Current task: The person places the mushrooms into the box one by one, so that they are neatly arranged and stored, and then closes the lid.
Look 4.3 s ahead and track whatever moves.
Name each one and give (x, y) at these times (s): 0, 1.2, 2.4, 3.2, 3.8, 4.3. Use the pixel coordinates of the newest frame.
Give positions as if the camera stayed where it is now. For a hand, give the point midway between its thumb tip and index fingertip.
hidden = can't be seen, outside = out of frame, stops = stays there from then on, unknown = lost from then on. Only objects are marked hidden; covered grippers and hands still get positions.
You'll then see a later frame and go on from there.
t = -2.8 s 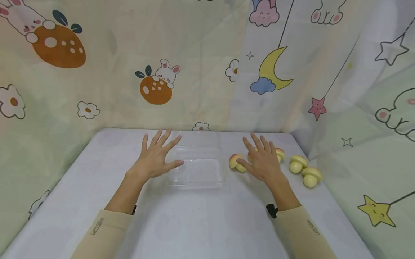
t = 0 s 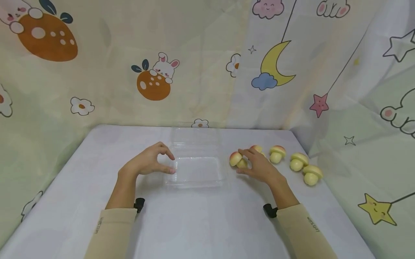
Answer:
yellow toy mushroom with red-tipped cap: (238, 160) (240, 158) (225, 145) (211, 146) (202, 147) (198, 148)
right hand: (240, 161) (241, 158) (226, 144) (213, 145) (204, 146) (199, 146)

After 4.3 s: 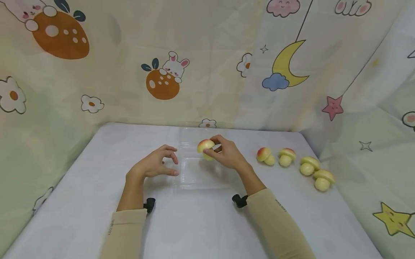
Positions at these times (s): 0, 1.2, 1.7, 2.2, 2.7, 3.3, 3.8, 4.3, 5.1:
yellow toy mushroom with red-tipped cap: (207, 149) (195, 155) (190, 158) stops
right hand: (207, 147) (194, 153) (190, 157) (189, 159) (189, 159) (191, 157) (197, 157) (202, 155) (221, 148)

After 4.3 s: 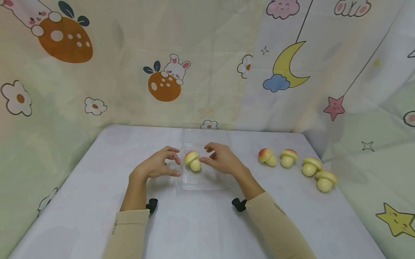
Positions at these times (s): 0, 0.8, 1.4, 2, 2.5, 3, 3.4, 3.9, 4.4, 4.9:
right hand: (203, 155) (222, 149) (237, 152) (254, 150) (259, 153) (264, 156) (266, 154) (265, 157) (262, 158) (262, 153)

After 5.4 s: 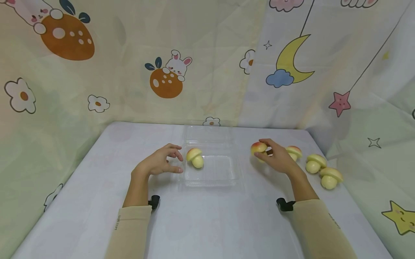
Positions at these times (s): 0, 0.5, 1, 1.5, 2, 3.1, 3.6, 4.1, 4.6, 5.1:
yellow toy mushroom with red-tipped cap: (260, 151) (254, 148) (246, 146) (236, 147) (230, 149) (214, 151) (211, 153) (210, 155) (209, 156) (208, 158)
right hand: (259, 147) (255, 145) (245, 143) (237, 145) (230, 147) (214, 150) (210, 151) stops

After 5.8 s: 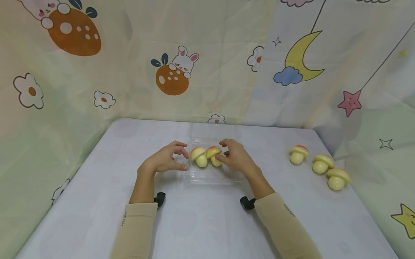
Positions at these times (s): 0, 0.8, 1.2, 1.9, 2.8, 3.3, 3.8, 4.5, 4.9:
right hand: (219, 150) (232, 145) (237, 146) (252, 144) (271, 147) (282, 148) (290, 149) (297, 150) (297, 153)

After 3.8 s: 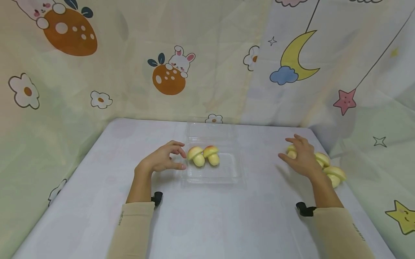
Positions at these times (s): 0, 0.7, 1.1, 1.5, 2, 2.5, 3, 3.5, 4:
yellow toy mushroom with red-tipped cap: (294, 153) (294, 152) (292, 154) (289, 157) (287, 158) (282, 156) (273, 153) (264, 150) (258, 148)
right hand: (286, 147) (294, 149) (293, 151) (289, 156) (288, 157) (283, 154) (276, 151) (267, 147) (260, 145)

